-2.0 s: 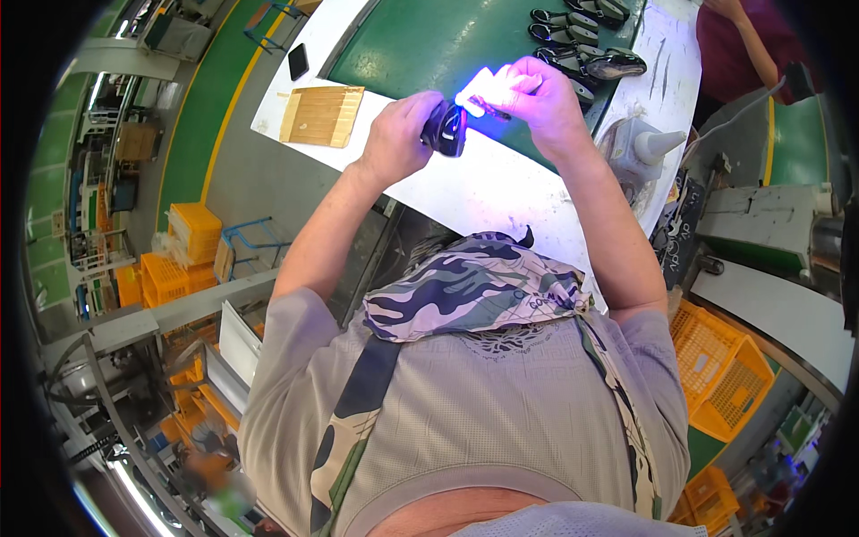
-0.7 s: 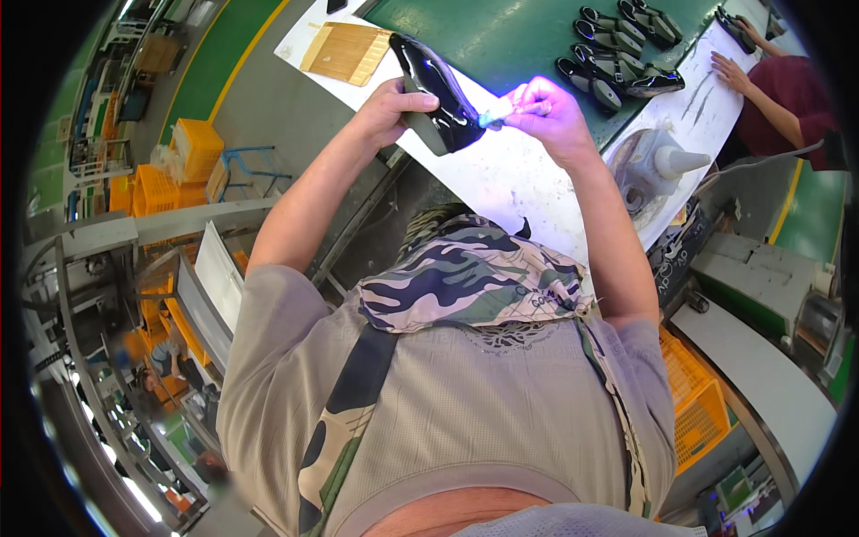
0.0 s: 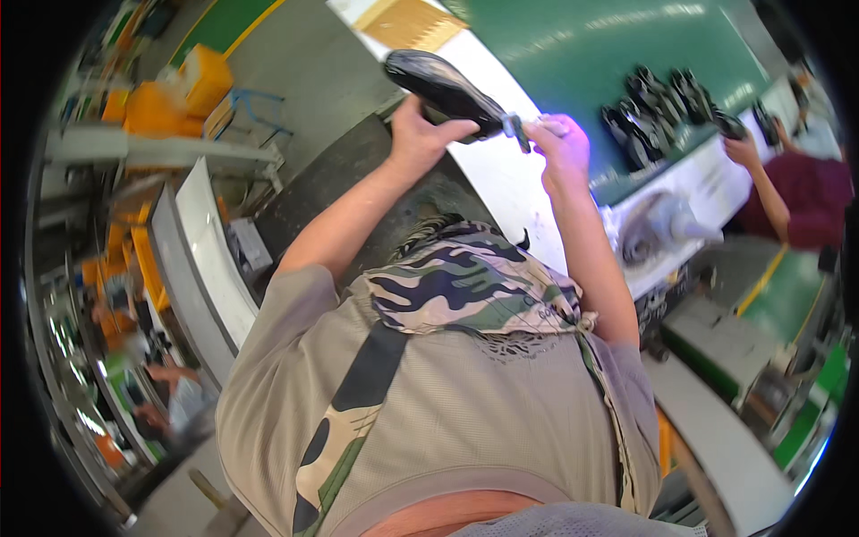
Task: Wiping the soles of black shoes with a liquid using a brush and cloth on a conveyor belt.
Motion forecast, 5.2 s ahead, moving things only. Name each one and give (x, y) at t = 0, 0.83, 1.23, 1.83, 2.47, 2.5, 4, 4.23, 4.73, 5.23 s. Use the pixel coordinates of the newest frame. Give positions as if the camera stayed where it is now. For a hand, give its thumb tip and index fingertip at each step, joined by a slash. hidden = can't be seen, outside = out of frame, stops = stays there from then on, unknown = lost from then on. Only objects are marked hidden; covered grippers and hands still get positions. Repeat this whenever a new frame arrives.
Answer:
cloth-wrapped brush: (528, 129) (398, 126) (530, 151) (649, 279) (631, 160) (625, 149) (559, 97) (555, 114) (569, 136) (516, 127)
glossy black shoe: (446, 94) (172, 336) hidden hidden hidden hidden hidden hidden hidden hidden
glossy black shoe: (627, 136) (627, 136) (627, 136) (615, 126) (558, 122) (553, 131) (504, 124) (513, 120) (506, 106) (441, 90)
left hand: (474, 125)/(454, 93) (169, 324)/(178, 324) (430, 125)/(435, 124) (628, 131)/(620, 130) (557, 141)/(565, 111) (553, 140)/(564, 109) (499, 141)/(512, 121) (511, 128)/(520, 115) (497, 96)/(509, 90) (463, 117)/(443, 81)
right hand: (527, 129)/(542, 125) (399, 120)/(402, 117) (537, 147)/(546, 149) (651, 281)/(654, 286) (629, 165)/(636, 169) (624, 154)/(632, 158) (557, 106)/(571, 104) (556, 121)/(571, 120) (571, 142)/(590, 146) (517, 125)/(531, 123)

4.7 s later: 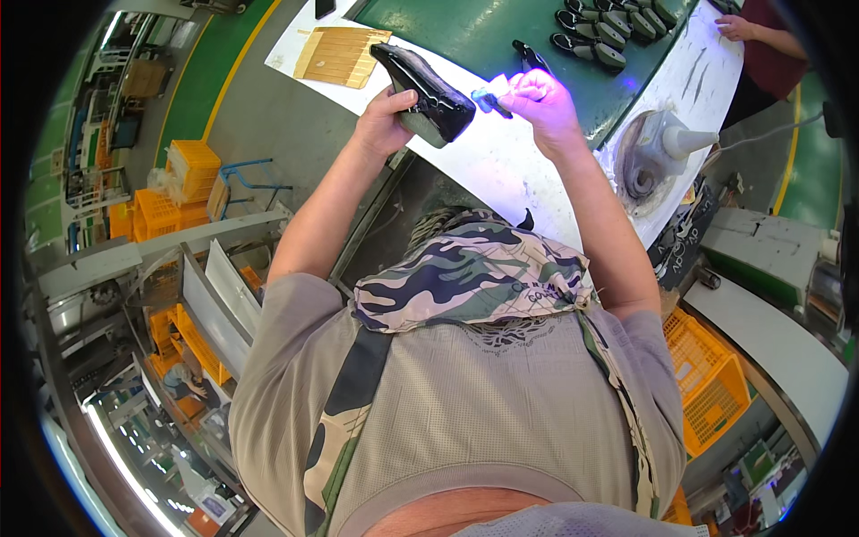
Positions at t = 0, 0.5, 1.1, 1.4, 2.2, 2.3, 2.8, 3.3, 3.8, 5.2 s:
cloth-wrapped brush: (499, 95) (448, 110) (372, 133) (403, 137) (653, 250) (649, 242) (653, 139) (588, 60) (569, 72) (545, 86)
glossy black shoe: (425, 97) (352, 114) (195, 281) (241, 379) hidden hidden hidden hidden hidden hidden
glossy black shoe: (533, 60) (533, 60) (533, 60) (533, 60) (541, 76) (542, 78) (536, 71) (521, 114) (517, 109) (502, 87)
left hand: (413, 92)/(427, 79) (393, 126)/(362, 101) (209, 260)/(194, 263) (227, 366)/(221, 362) (553, 77)/(539, 80) (559, 77)/(548, 79) (543, 68)/(551, 60) (525, 101)/(545, 77) (516, 91)/(537, 66) (503, 97)/(513, 81)
right hand: (503, 100)/(525, 95) (448, 108)/(460, 100) (370, 128)/(375, 120) (401, 131)/(408, 127) (658, 248)/(661, 253) (653, 241)/(657, 245) (652, 137)/(659, 142) (587, 61)/(599, 58) (572, 76)/(583, 69) (546, 92)/(559, 87)

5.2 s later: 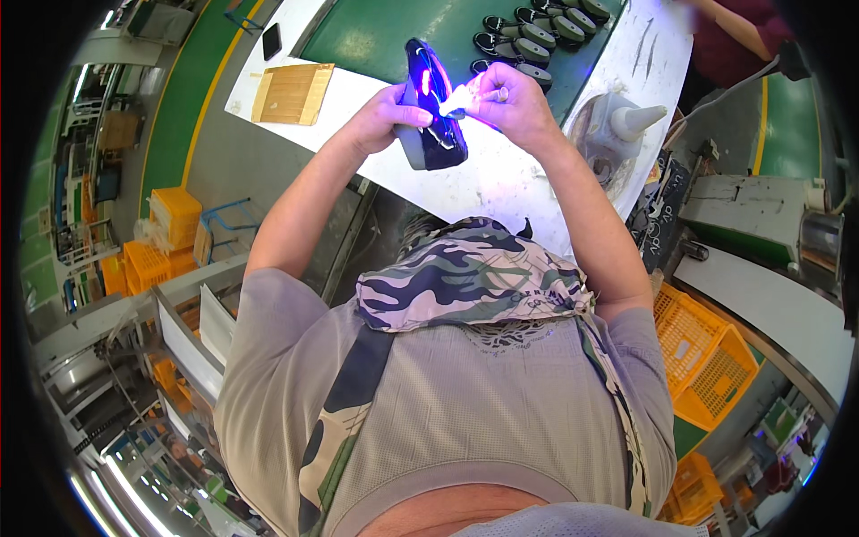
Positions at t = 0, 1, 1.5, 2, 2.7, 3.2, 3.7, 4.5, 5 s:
cloth-wrapped brush: (467, 99) (377, 146) (289, 187) (400, 165) (613, 192) (596, 176) (604, 177) (545, 70) (488, 84)
glossy black shoe: (431, 107) (249, 208) (157, 378) hidden hidden hidden hidden hidden hidden
glossy black shoe: (517, 71) (517, 71) (517, 71) (517, 71) (499, 88) (514, 66) (522, 70) (470, 132) (443, 121)
left hand: (428, 120)/(441, 100) (324, 178)/(295, 160) (200, 301)/(185, 300) (177, 371)/(167, 373) (507, 72)/(503, 85) (522, 57)/(516, 63) (508, 74)/(520, 73) (469, 121)/(478, 95) (450, 110)/(446, 82)
right hand: (469, 105)/(482, 98) (375, 146)/(386, 132) (285, 184)/(288, 175) (390, 161)/(399, 157) (613, 197)/(620, 198) (603, 186)/(601, 181) (605, 186)/(609, 183) (544, 74)/(561, 69) (495, 87)/(504, 76)

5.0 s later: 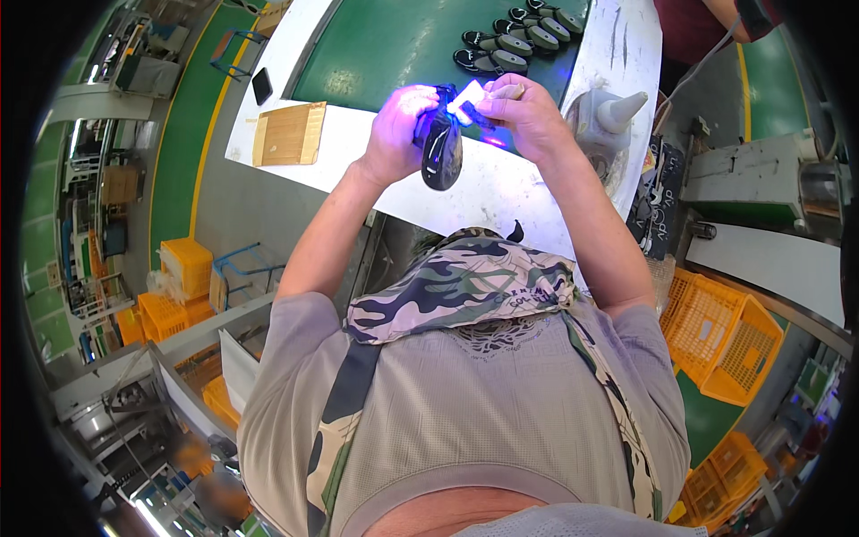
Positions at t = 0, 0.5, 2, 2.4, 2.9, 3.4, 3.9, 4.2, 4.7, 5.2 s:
cloth-wrapped brush: (476, 101) (475, 77) (388, 177) (355, 191) (349, 190) (403, 167) (580, 168) (567, 153) (549, 109) (430, 102)
glossy black shoe: (440, 141) (442, 133) (323, 228) (245, 267) (135, 410) hidden hidden hidden hidden hidden
glossy black shoe: (490, 62) (490, 62) (490, 62) (490, 62) (490, 62) (490, 62) (479, 87) (475, 89) (445, 98) (382, 178)
left hand: (445, 131)/(438, 104) (437, 165)/(439, 123) (324, 211)/(333, 192) (283, 240)/(262, 220) (125, 409)/(122, 402) (175, 253)/(178, 250) (502, 74)/(494, 91) (476, 101)/(483, 103) (467, 128)/(459, 96) (395, 159)/(378, 133)
right hand: (484, 102)/(491, 90) (480, 85)/(494, 77) (391, 178)/(397, 164) (355, 187)/(355, 177) (351, 184)/(350, 179) (402, 159)/(410, 157) (578, 164)/(588, 166) (572, 152)/(580, 153) (549, 110)/(559, 107) (435, 104)/(449, 94)

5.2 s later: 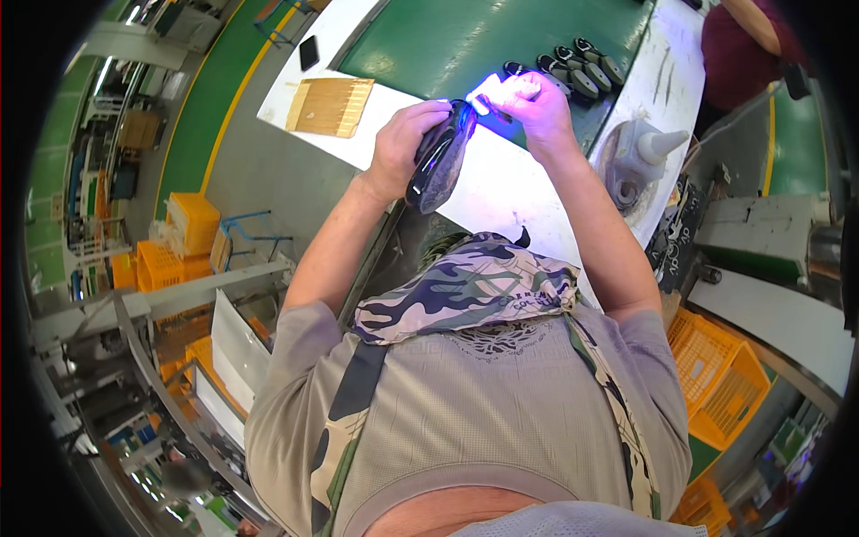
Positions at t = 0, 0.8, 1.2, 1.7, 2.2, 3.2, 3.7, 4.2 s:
cloth-wrapped brush: (493, 97) (405, 86) (404, 119) (493, 132) (558, 126) (370, 163) (399, 163) (595, 195)
glossy black shoe: (440, 157) (387, 173) (377, 174) (457, 129) (488, 116) (82, 346) hidden hidden
left hand: (450, 144)/(443, 114) (398, 198)/(401, 158) (394, 188)/(404, 151) (453, 135)/(460, 122) (475, 115)/(478, 97) (67, 311)/(68, 308) (101, 335)/(95, 338) (507, 104)/(494, 123)
right hand: (497, 100)/(512, 93) (411, 94)/(424, 80) (412, 125)/(424, 112) (496, 141)/(509, 131) (555, 134)/(567, 129) (379, 155)/(381, 150) (407, 154)/(412, 154) (597, 192)/(602, 194)

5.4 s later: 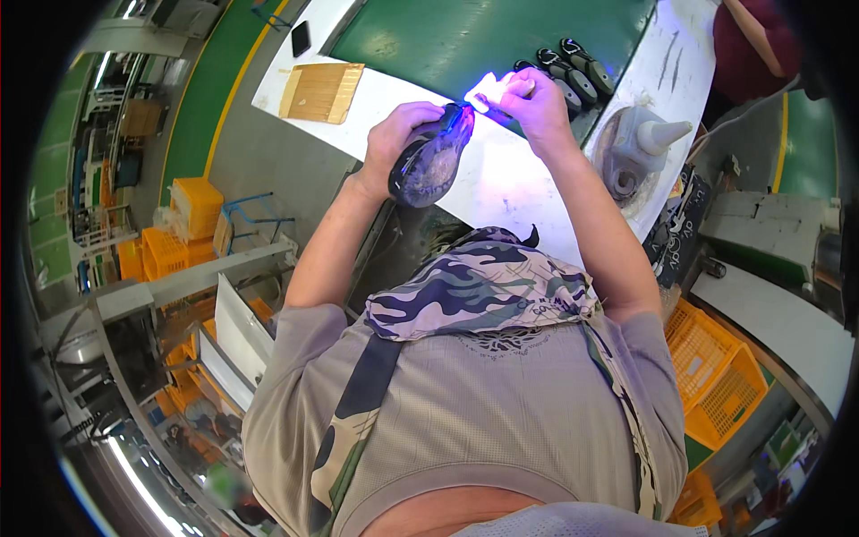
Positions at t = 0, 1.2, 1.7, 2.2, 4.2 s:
cloth-wrapped brush: (491, 91) (371, 124) (385, 173) (372, 167) (390, 162)
glossy black shoe: (432, 157) (371, 175) (341, 180) (302, 193) hidden
left hand: (445, 144)/(435, 113) (372, 200)/(382, 161) (337, 190)/(348, 165) (320, 208)/(299, 184) (98, 312)/(92, 306)
right hand: (497, 94)/(508, 89) (378, 130)/(387, 115) (391, 179)/(398, 161) (373, 166)/(374, 151) (390, 158)/(399, 155)

